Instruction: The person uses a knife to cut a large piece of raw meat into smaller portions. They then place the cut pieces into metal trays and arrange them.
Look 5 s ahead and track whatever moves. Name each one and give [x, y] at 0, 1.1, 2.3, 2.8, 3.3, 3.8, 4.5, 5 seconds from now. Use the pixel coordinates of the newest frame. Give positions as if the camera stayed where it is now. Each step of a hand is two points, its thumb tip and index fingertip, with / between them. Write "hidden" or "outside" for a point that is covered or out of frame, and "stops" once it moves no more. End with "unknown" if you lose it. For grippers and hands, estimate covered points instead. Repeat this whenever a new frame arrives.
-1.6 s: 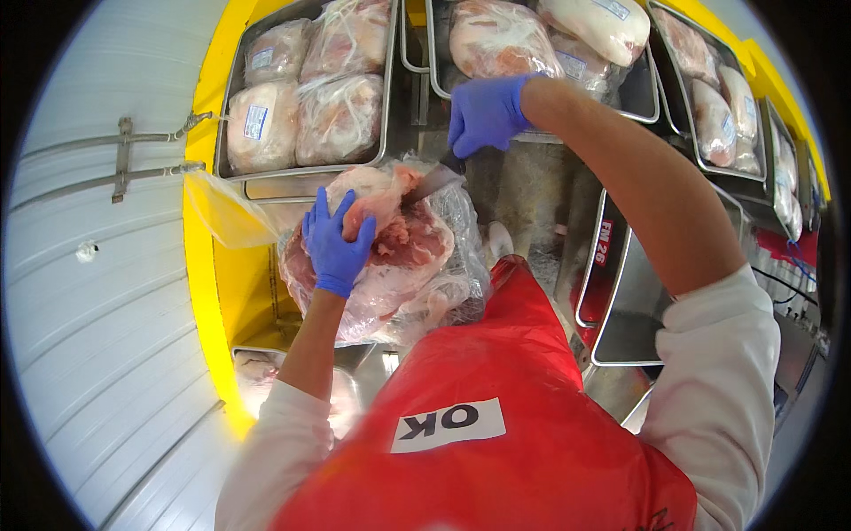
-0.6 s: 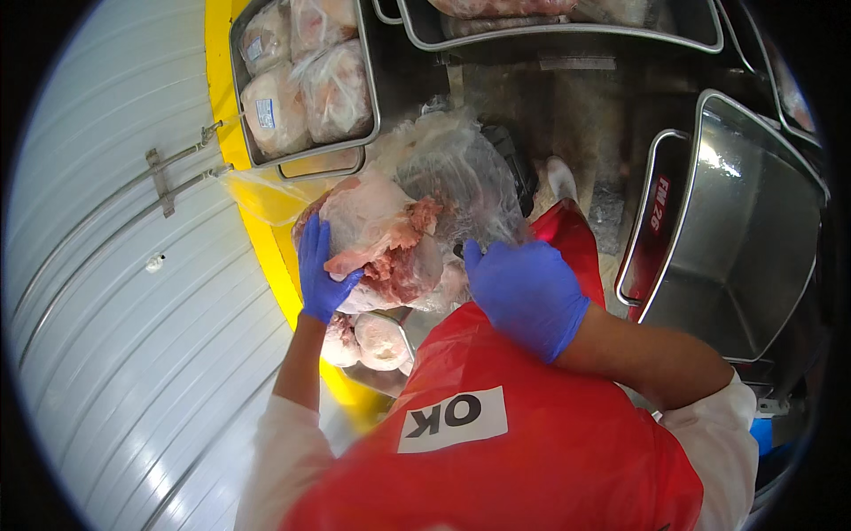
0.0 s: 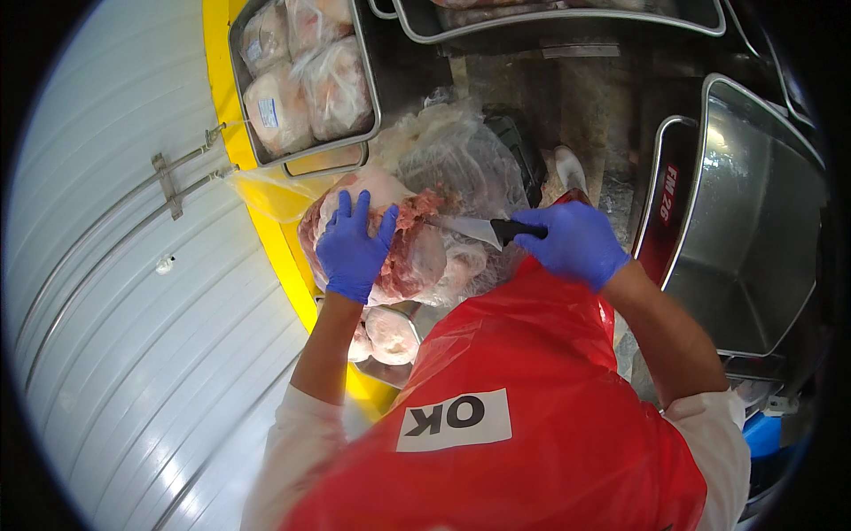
black-handled knife: [489, 231] [385, 230] [378, 246] [397, 255] [318, 302] [412, 289] [445, 297] [400, 333]
large piece of raw meat: [375, 239] [369, 254] [365, 259] [362, 254] [363, 251] [368, 251] [368, 250] [373, 245]
left hand: [393, 215]/[363, 195] [375, 202]/[351, 192] [377, 194]/[357, 187] [377, 196]/[359, 189] [376, 193]/[356, 185] [383, 192]/[361, 182] [388, 197]/[365, 179] [357, 210]/[332, 180]
right hand: [525, 240]/[522, 226] [435, 237]/[427, 231] [402, 244]/[393, 224] [440, 279]/[419, 254] [357, 334]/[334, 309] [453, 336]/[426, 297] [485, 331]/[466, 306] [448, 364]/[429, 336]

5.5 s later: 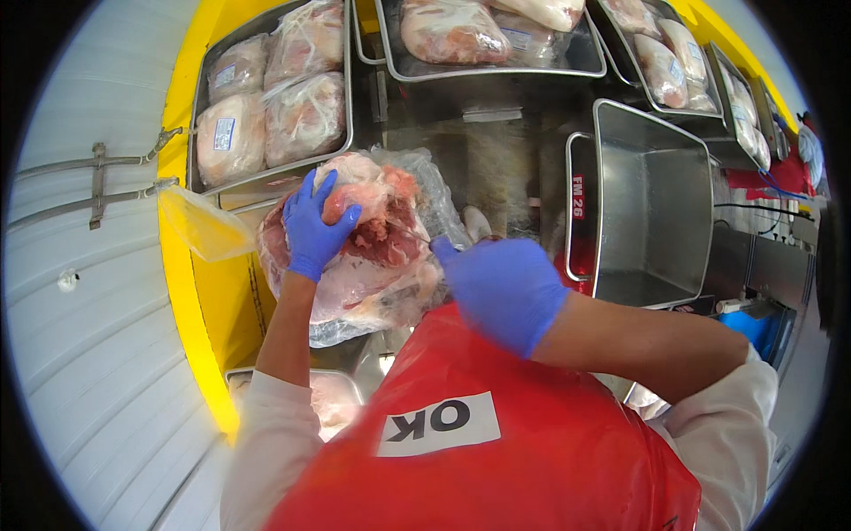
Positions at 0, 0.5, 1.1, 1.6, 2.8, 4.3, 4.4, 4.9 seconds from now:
black-handled knife: [425, 240] [450, 213] [427, 245] [445, 185] [432, 174] [435, 131] [441, 133] [481, 139]
left hand: [357, 211]/[333, 175] [351, 198]/[332, 172] [345, 204]/[328, 176] [348, 205]/[327, 177] [352, 210]/[331, 178] [340, 206]/[315, 182] [338, 206]/[312, 181] [332, 205]/[305, 183]
right hand: [465, 284]/[457, 257] [482, 209]/[472, 201] [452, 297]/[435, 259] [477, 174]/[469, 166] [455, 163]/[453, 160] [454, 110]/[458, 109] [457, 112]/[462, 111] [510, 123]/[512, 114]

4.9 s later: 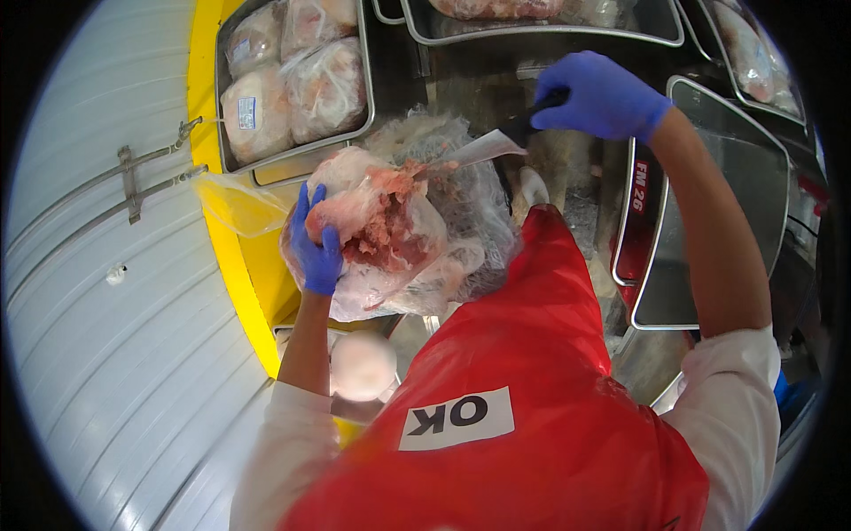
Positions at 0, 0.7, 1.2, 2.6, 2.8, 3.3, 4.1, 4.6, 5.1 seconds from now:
black-handled knife: [503, 139] [409, 272] [388, 254] [405, 262] [398, 269] [434, 132] [546, 230] [440, 260] [449, 251]
large piece of raw meat: [368, 230] [378, 206] [381, 217] [376, 219] [378, 216] [379, 224] [370, 228] [361, 232] [362, 239]
left hand: [334, 218]/[310, 187] [346, 205]/[327, 179] [356, 210]/[330, 182] [343, 214]/[322, 186] [352, 210]/[326, 182] [348, 215]/[323, 186] [336, 228]/[303, 196] [390, 188]/[374, 153] [379, 172]/[355, 169]
right hand: [542, 120]/[548, 103] [461, 309]/[462, 295] [415, 305]/[412, 270] [450, 311]/[446, 294] [410, 331]/[411, 313] [447, 96]/[458, 88] [574, 198]/[587, 199] [450, 225]/[454, 222] [409, 173]/[398, 170]

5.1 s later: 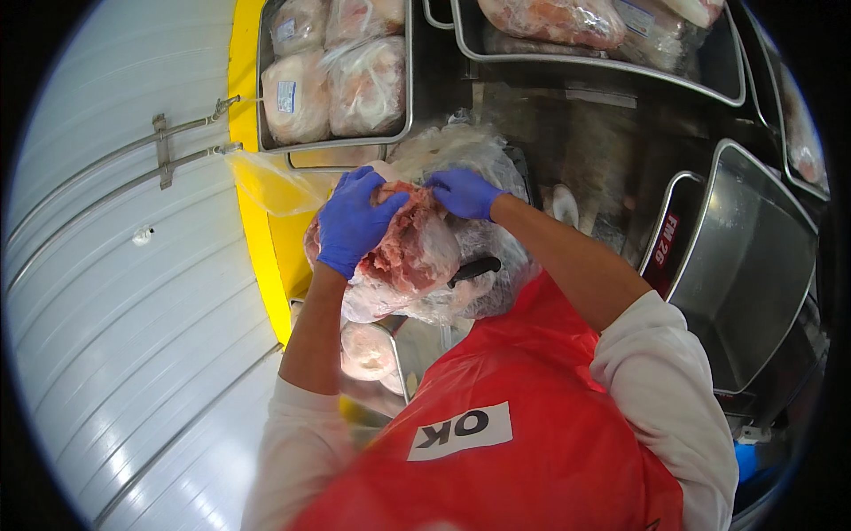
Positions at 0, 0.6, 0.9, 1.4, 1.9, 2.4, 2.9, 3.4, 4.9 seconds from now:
small meat scraps: hidden hidden hidden hidden [506, 181] [531, 226] [404, 351] hidden hidden
left hand: [403, 196]/[381, 187] [394, 193]/[374, 181] [391, 192]/[373, 183] [390, 191]/[373, 181] [395, 187]/[375, 176] [363, 209]/[341, 187] [369, 354]/[364, 349] [454, 399]/[458, 400] [397, 362]/[391, 356]
right hand: [436, 191]/[426, 184] [452, 176]/[449, 172] [451, 181]/[446, 180] [424, 191]/[429, 187] [507, 140]/[478, 172] [521, 202]/[510, 223] [390, 334]/[393, 336] [195, 251]/[200, 223] [436, 211]/[446, 173]

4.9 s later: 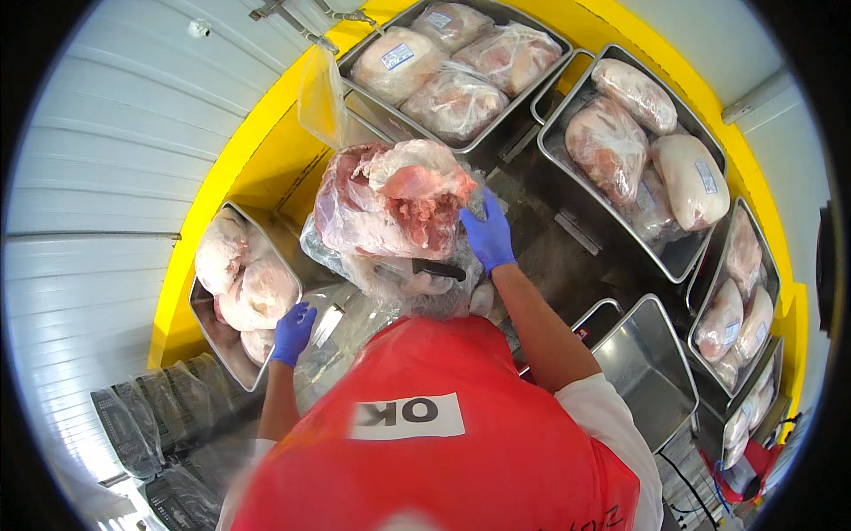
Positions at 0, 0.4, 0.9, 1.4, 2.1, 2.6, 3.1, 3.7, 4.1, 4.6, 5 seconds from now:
large piece of raw meat: [392, 200] [402, 194] [401, 214] [382, 182] stops
left hand: [314, 310]/[307, 303] [319, 249]/[311, 241] [328, 217]/[324, 218] [377, 158]/[335, 145] [361, 142]/[346, 144] stops
right hand: [463, 210]/[479, 194] [454, 195]/[464, 195] [448, 205]/[446, 216] [396, 138]/[410, 152] [427, 82]/[427, 90] [396, 109]/[403, 123] [420, 87]/[422, 96] [415, 141]/[409, 140] [437, 138]/[422, 129] [417, 86]/[419, 95] [392, 117]/[392, 129]

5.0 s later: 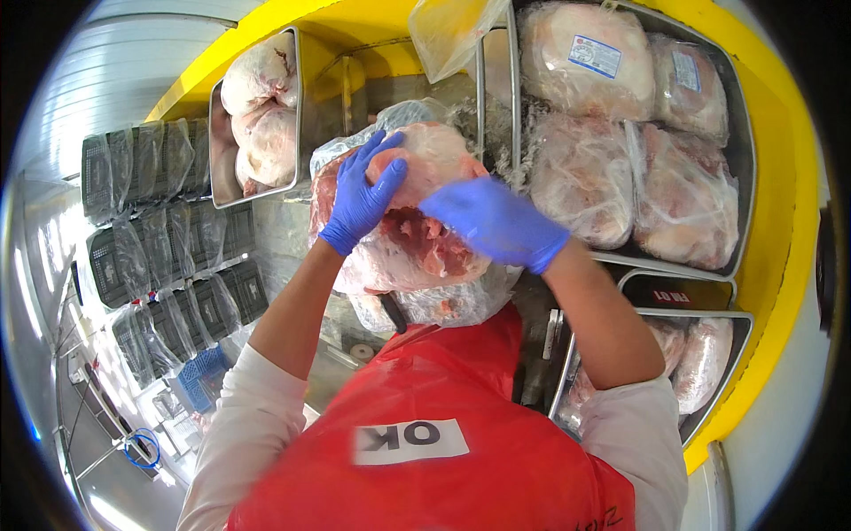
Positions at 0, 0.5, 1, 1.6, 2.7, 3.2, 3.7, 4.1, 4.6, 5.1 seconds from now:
large piece of raw meat: [402, 210] [404, 208] [416, 198] [412, 206] hidden [413, 213] [413, 212] [417, 211] [421, 209] [409, 208]
right hand: [445, 205]/[438, 205] [424, 255]/[426, 229] [573, 98]/[566, 106] [437, 241]/[443, 227] [487, 183]/[481, 187] [477, 176]/[478, 177] [504, 184]/[493, 172] [533, 177]/[513, 176] [471, 226]/[480, 203] [460, 241]/[470, 197]

